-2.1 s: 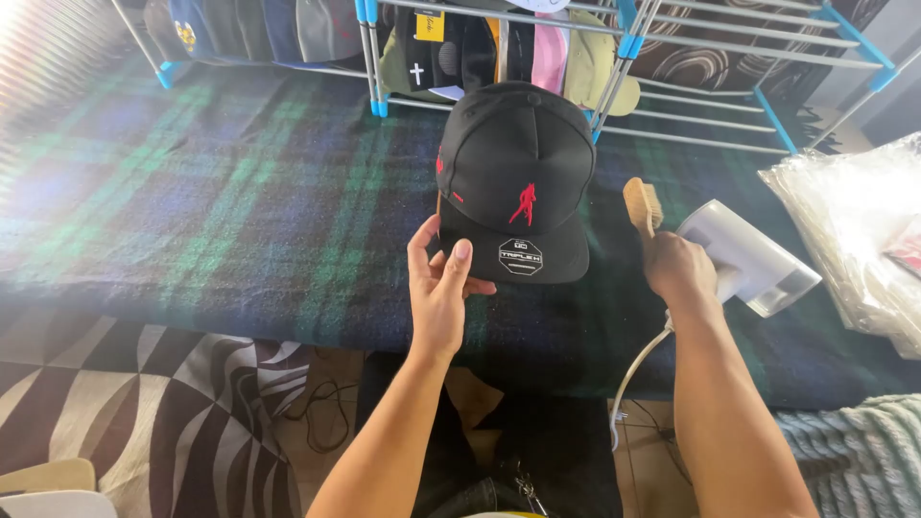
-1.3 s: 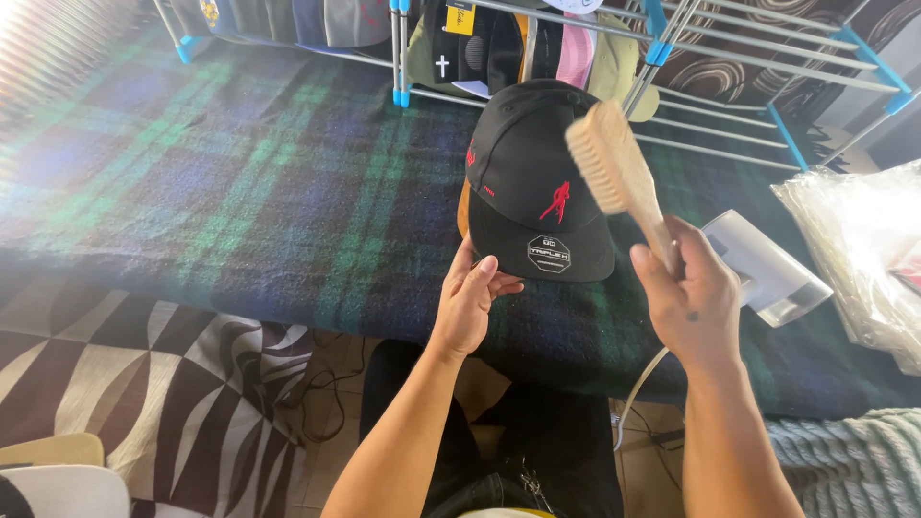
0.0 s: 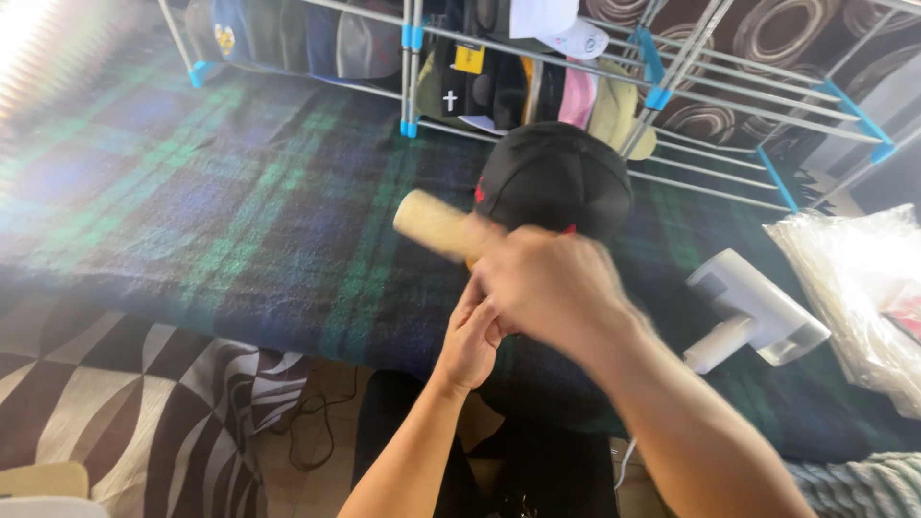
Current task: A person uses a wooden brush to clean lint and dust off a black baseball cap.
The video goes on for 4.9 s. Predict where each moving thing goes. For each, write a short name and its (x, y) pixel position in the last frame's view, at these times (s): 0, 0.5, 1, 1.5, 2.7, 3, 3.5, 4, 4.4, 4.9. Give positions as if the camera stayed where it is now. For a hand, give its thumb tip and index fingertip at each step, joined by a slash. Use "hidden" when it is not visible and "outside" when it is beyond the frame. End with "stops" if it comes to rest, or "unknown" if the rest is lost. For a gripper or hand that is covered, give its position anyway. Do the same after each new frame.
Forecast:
wooden brush: (449, 232) (464, 224) (518, 109) (534, 113) (440, 283) (610, 135) (600, 151) (525, 258) (619, 305) (658, 293)
left hand: (494, 296)/(488, 261) (499, 291)/(495, 251) (505, 288)/(500, 247) (505, 287)/(501, 246) (506, 294)/(514, 269) (508, 298)/(504, 252) (499, 297)/(498, 252) (428, 274)/(498, 255) (444, 272)/(503, 249) (482, 285)/(485, 250)
right hand: (500, 255)/(511, 253) (503, 257)/(479, 236) (549, 136)/(547, 126) (584, 151)/(580, 132) (475, 285)/(461, 282) (639, 176)/(627, 143) (623, 210)/(623, 174) (565, 298)/(547, 262) (665, 352)/(641, 322) (689, 345)/(684, 312)

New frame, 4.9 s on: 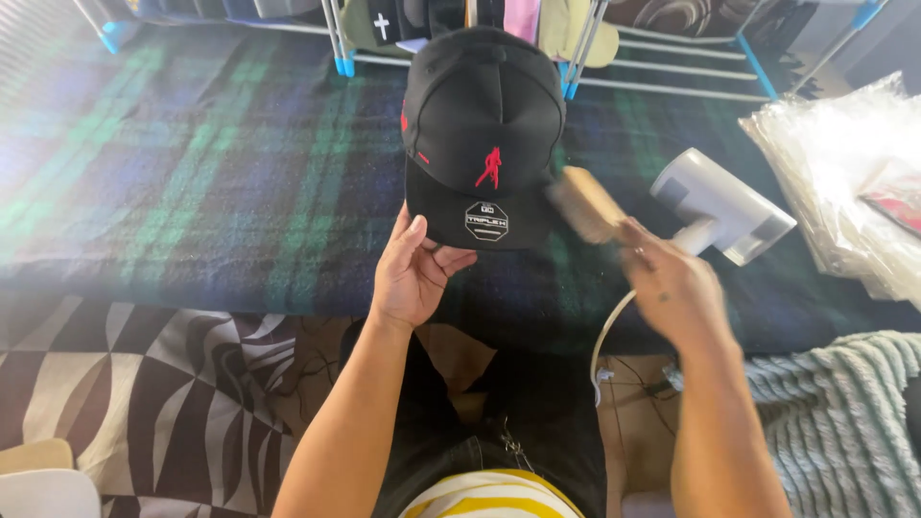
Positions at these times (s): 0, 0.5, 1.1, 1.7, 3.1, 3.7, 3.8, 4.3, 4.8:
wooden brush: (596, 210) (629, 160) (529, 81) (576, 140) (562, 26) (535, 33) (562, 52) (595, 133) (589, 144)
left hand: (416, 226)/(417, 190) (419, 226)/(417, 186) (420, 233)/(418, 191) (421, 224)/(411, 182) (410, 94)/(411, 111) (396, 71)/(397, 65) (411, 120)/(402, 106) (407, 185)/(408, 168) (408, 182)/(414, 167)
right hand: (629, 260)/(624, 226) (640, 216)/(653, 186) (568, 141)/(570, 104) (580, 195)/(585, 163) (594, 46)/(585, 40) (577, 62)/(568, 51) (594, 92)/(589, 81) (627, 155)/(616, 139) (603, 178)/(603, 163)

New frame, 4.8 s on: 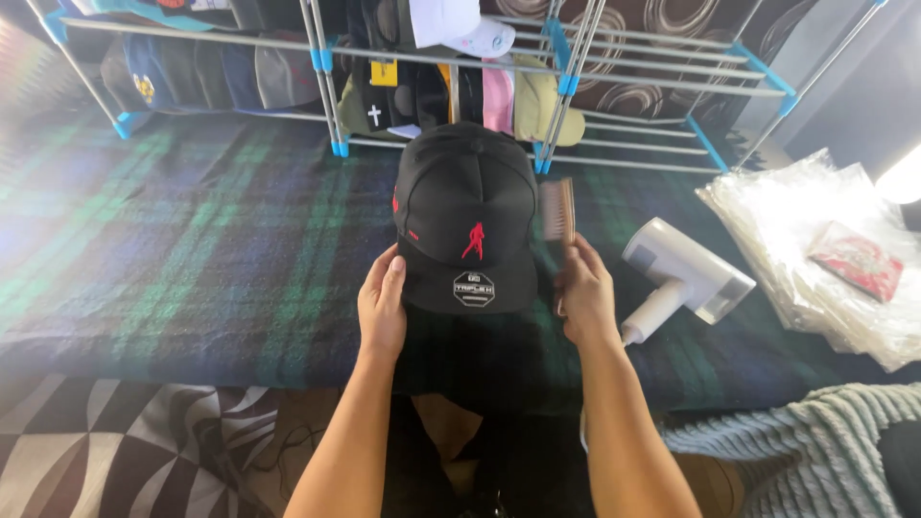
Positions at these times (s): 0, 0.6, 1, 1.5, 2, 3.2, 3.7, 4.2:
wooden brush: (561, 219) (551, 197) (510, 179) (548, 214) (540, 233) (424, 302) (396, 338) (431, 297)
left hand: (397, 257)/(403, 243) (397, 262)/(401, 247) (400, 261)/(404, 245) (396, 263)/(402, 247) (397, 261)/(405, 247) (338, 296)/(410, 283) (327, 300)/(410, 278) (358, 287)/(404, 281)
right hand: (576, 249)/(575, 235) (563, 220)/(560, 206) (549, 225)/(537, 203) (560, 252)/(556, 229) (550, 242)/(553, 233) (480, 333)/(460, 312) (446, 354)/(426, 338) (480, 340)/(466, 321)

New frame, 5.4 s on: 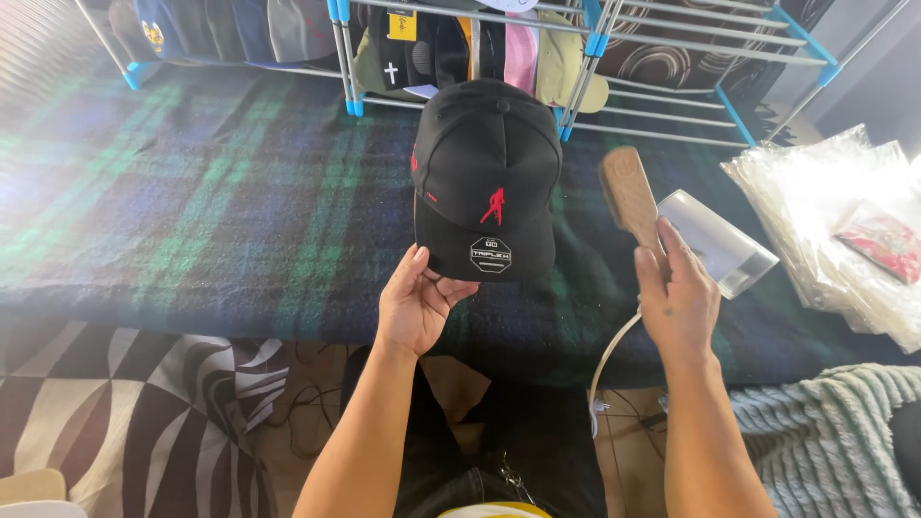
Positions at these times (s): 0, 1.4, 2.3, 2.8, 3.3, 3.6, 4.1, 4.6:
wooden brush: (635, 206) (586, 163) (596, 129) (627, 153) (581, 112) (618, 155) (439, 112) (406, 103)
left hand: (421, 257)/(433, 241) (423, 257)/(435, 240) (423, 255)/(438, 239) (424, 255)/(438, 239) (427, 255)/(439, 243) (425, 246)/(427, 226) (441, 178)/(445, 151) (393, 140)/(393, 143)
right hand: (644, 255)/(660, 223) (610, 212)/(621, 188) (621, 146)/(618, 143) (642, 193)/(624, 186) (604, 169)/(606, 153) (628, 187)/(628, 181) (489, 279)/(491, 240) (558, 224)/(555, 219)

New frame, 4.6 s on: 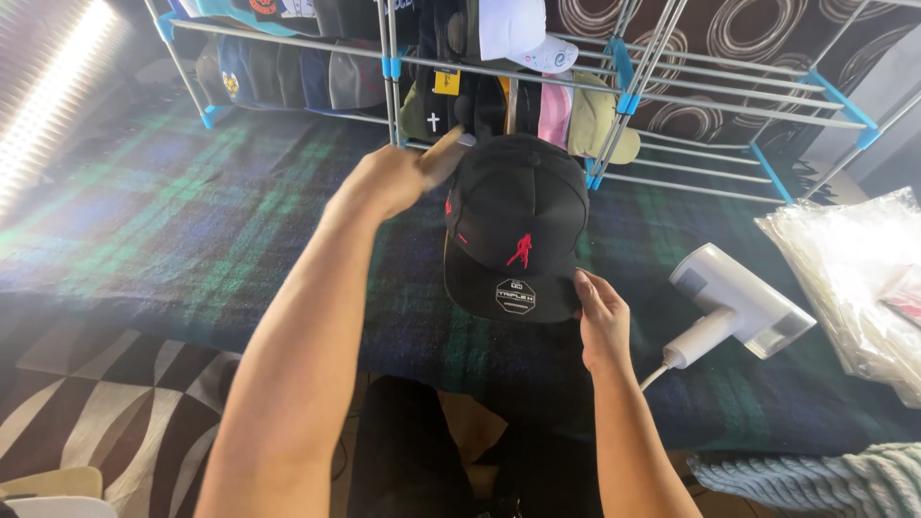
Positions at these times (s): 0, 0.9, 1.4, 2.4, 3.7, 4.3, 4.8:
wooden brush: (440, 157) (435, 224) (416, 199) (417, 220) (485, 292) (389, 256) (384, 222)
left hand: (426, 189)/(427, 191) (434, 253)/(422, 231) (412, 232)/(403, 210) (408, 242)/(410, 230) (446, 302)/(464, 284) (365, 275)/(373, 257) (359, 256)/(360, 230)
right hand: (579, 274)/(577, 269) (592, 289)/(574, 289) (585, 273)/(566, 269) (578, 268)/(552, 270) (578, 283)/(568, 304) (577, 284)/(566, 300) (573, 282)/(563, 297)

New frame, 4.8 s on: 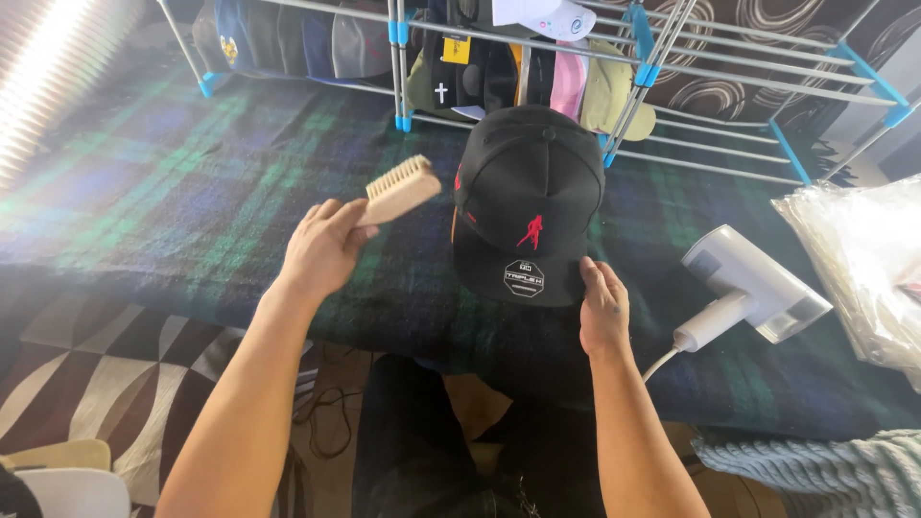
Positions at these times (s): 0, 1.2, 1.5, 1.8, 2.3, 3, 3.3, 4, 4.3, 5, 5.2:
wooden brush: (394, 196) (520, 133) (499, 89) (466, 116) (441, 202) (525, 113) (429, 215) (452, 180) (463, 207) (571, 141) (473, 269)
left hand: (368, 230)/(369, 203) (488, 156)/(484, 134) (468, 106)/(471, 102) (440, 137)/(448, 146) (433, 235)/(426, 218) (487, 125)/(498, 116) (411, 219)/(408, 240) (447, 217)/(442, 204) (455, 267)/(453, 262) (448, 256)/(471, 237) (447, 268)/(471, 256)
right hand: (586, 261)/(575, 276) (585, 262)/(571, 272) (585, 262)/(573, 272) (584, 260)/(571, 272) (584, 256)/(571, 269) (584, 262)/(571, 272) (582, 258)/(567, 267) (583, 263)/(573, 271) (542, 309)/(539, 292) (600, 176)/(615, 148) (513, 295)/(505, 260)

